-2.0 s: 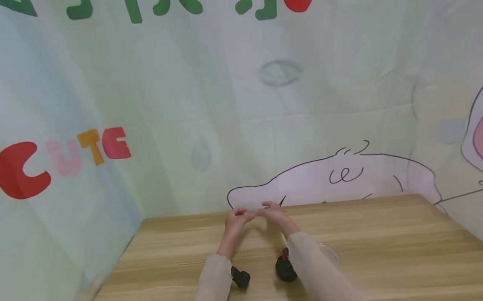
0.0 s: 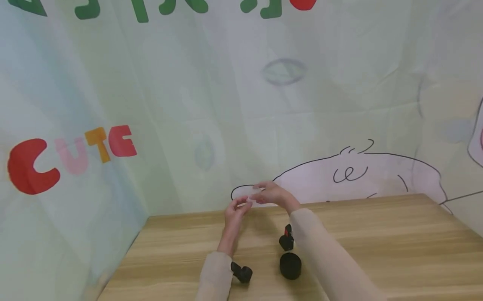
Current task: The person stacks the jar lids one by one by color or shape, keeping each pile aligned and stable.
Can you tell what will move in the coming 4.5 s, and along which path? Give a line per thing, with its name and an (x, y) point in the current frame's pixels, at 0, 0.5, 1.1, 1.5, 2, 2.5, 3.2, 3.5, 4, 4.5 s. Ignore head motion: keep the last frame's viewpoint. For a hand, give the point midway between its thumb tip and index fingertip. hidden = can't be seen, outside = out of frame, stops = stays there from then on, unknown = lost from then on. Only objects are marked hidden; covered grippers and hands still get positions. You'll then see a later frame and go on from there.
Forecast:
small translucent plastic lid: (253, 195) (264, 188) (302, 206) (313, 213) (320, 218) (324, 221) (323, 233) (322, 241) (325, 251) (326, 253)
left hand: (241, 198) (254, 189) (288, 206) (300, 213) (309, 214) (311, 217) (310, 230) (308, 238) (308, 247) (308, 250)
right hand: (243, 191) (258, 183) (291, 199) (303, 209) (311, 213) (315, 218) (314, 231) (313, 238) (315, 248) (315, 250)

